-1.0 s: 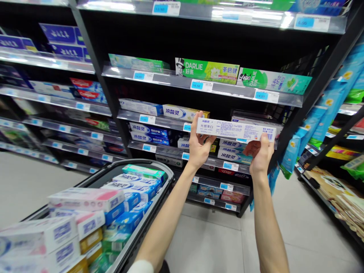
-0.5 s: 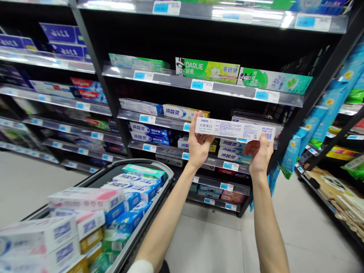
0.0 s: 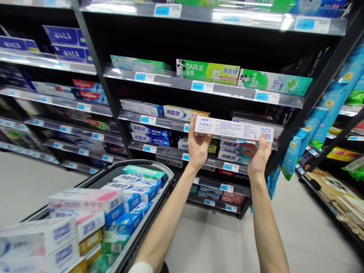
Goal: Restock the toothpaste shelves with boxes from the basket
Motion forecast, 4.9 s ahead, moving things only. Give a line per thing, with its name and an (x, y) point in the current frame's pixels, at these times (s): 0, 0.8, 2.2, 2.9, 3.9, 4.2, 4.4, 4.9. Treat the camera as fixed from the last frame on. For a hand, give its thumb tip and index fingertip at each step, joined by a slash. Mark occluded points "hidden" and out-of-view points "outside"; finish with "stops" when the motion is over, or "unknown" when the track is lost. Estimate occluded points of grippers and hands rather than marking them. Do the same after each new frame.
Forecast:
white and pink toothpaste box: (234, 130) (238, 133) (226, 133) (217, 135) (221, 134) (223, 134) (226, 132) (234, 137)
left hand: (211, 135)/(195, 112) (200, 123)/(200, 119) (185, 122)/(191, 119) (175, 122)/(185, 122) (179, 124)/(187, 120) (180, 124)/(188, 119) (189, 128)/(189, 116) (198, 127)/(201, 116)
right hand: (263, 134)/(259, 133) (261, 135)/(264, 134) (256, 135)/(252, 131) (233, 146)/(254, 122) (232, 146)/(250, 129) (234, 146)/(252, 128) (241, 140)/(263, 125) (263, 139)/(267, 132)

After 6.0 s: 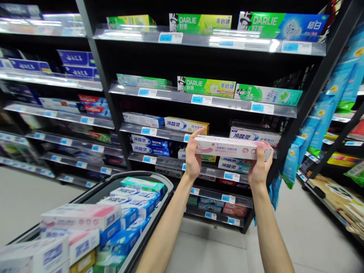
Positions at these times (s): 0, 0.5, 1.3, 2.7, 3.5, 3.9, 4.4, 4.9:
left hand: (193, 138)/(204, 129) (192, 138)/(204, 130) (192, 138)/(204, 130) (202, 148)/(200, 130) (204, 141)/(199, 130) (205, 142)/(204, 133) (225, 153)/(215, 134) (223, 151)/(210, 134)
right hand: (259, 145)/(262, 143) (260, 145)/(261, 143) (259, 145)/(261, 143) (259, 145)/(261, 143) (255, 144)/(254, 139) (259, 145)/(256, 145) (263, 152)/(262, 153) (248, 152)/(245, 136)

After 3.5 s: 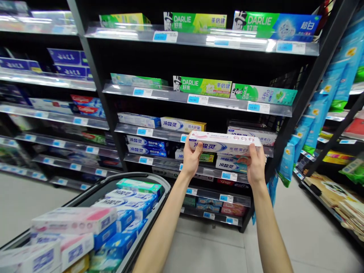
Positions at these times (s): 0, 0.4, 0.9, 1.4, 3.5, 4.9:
white and pink toothpaste box: (225, 144) (228, 146) (235, 152) (225, 142) hidden hidden
white and pink toothpaste box: (74, 220) (74, 220) (74, 220) (74, 220) (74, 220) (103, 193)
left hand: (201, 141)/(196, 130) (202, 141)/(200, 133) (222, 153)/(211, 134) (219, 150)/(206, 134) (204, 142)/(204, 134) unknown
right hand: (251, 143)/(250, 138) (255, 144)/(252, 144) (259, 151)/(259, 152) (244, 151)/(242, 135) unknown

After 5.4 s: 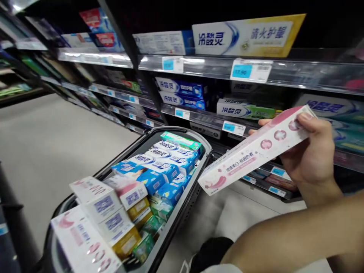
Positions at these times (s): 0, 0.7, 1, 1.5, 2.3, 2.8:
white and pink toothpaste box: (257, 150) outside hidden hidden hidden hidden

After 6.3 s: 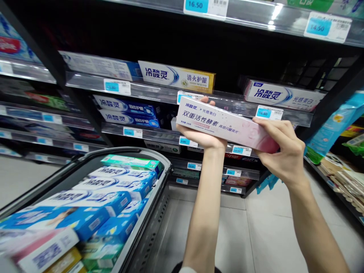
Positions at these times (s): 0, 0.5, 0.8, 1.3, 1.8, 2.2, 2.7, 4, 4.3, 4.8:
white and pink toothpaste box: (227, 127) (227, 121) (242, 123) (239, 122) (217, 119) (216, 119) (216, 115) (228, 116) (227, 116) (227, 120)
right hand: (260, 143)/(251, 122) (249, 154)/(250, 127) (264, 136)/(243, 143) (239, 155)/(248, 126) (254, 144)/(257, 123) (253, 143)/(256, 123) (246, 147)/(260, 119) (270, 131)/(250, 141) (269, 130)/(248, 140) (267, 137)/(258, 125)

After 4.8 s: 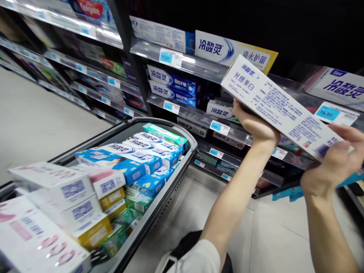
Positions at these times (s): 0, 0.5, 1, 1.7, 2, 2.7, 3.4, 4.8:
white and pink toothpaste box: (283, 111) (276, 104) (268, 106) (272, 106) (271, 110) (309, 109) outside (321, 74)
right hand: (346, 143)/(327, 126) (306, 148)/(327, 122) (320, 134)/(305, 131) (309, 140)/(323, 130) (296, 142)/(332, 122) (315, 150)/(344, 131) outside (299, 64)/(300, 60)

